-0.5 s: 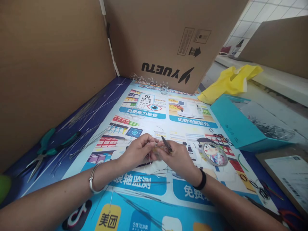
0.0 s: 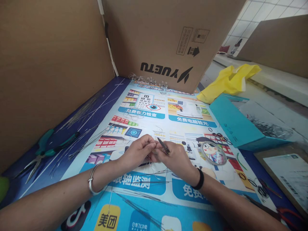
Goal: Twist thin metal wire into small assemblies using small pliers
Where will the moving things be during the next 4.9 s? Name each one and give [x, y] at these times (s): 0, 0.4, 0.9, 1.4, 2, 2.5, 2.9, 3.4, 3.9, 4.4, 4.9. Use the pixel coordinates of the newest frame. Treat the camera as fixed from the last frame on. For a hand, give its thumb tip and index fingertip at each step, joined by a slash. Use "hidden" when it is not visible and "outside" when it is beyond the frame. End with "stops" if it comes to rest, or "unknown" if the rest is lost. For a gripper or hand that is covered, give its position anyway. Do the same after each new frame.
right hand: [158, 149]/[159, 150] [160, 149]/[160, 150] [160, 149]/[161, 154] [161, 149]/[160, 153] [164, 150]/[160, 150] [163, 150]/[162, 152] [161, 150]/[162, 153] [161, 150]/[163, 156] [160, 150]/[163, 155] [160, 150]/[159, 153] [161, 151]/[159, 154]

